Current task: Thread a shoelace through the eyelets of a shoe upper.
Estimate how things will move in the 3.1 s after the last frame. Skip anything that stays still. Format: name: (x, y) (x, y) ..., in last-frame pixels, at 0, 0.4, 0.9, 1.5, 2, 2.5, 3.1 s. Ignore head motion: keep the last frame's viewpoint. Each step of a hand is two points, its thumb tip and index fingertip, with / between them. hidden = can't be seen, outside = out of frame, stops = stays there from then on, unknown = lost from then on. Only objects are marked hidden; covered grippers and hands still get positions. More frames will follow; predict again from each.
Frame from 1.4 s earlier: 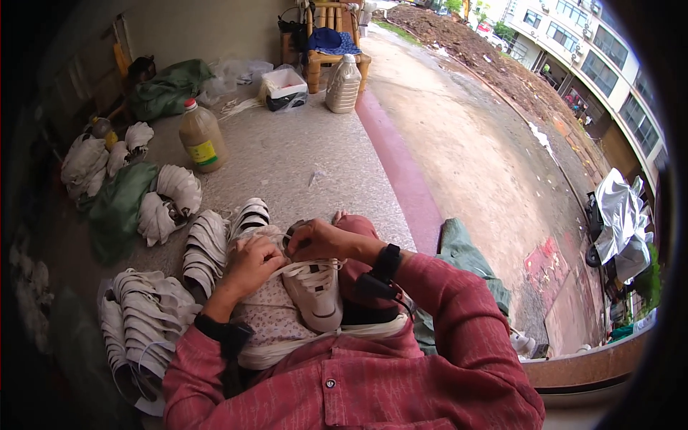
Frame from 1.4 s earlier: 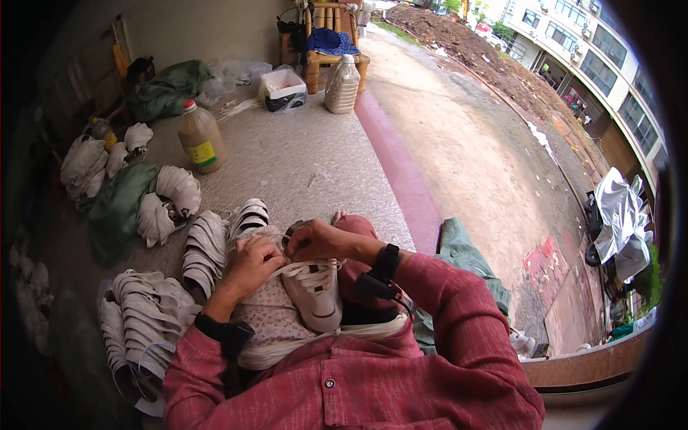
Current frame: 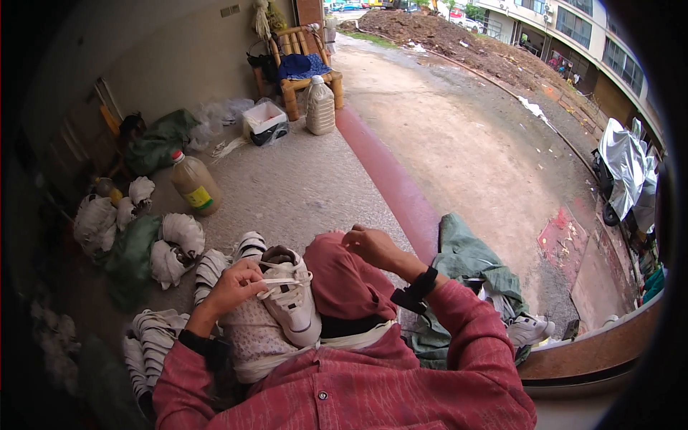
left hand: (265, 285)/(263, 287) (263, 292)/(263, 291) (267, 306)/(266, 295) (272, 300)/(270, 294) (270, 286)/(271, 296) (264, 284)/(268, 301) (263, 307)/(272, 300)
right hand: (349, 248)/(346, 245) (316, 266)/(301, 263) (324, 266)/(309, 265) (320, 278)/(316, 273) (313, 281)/(308, 275) (308, 284)/(305, 275) (316, 296)/(320, 288)

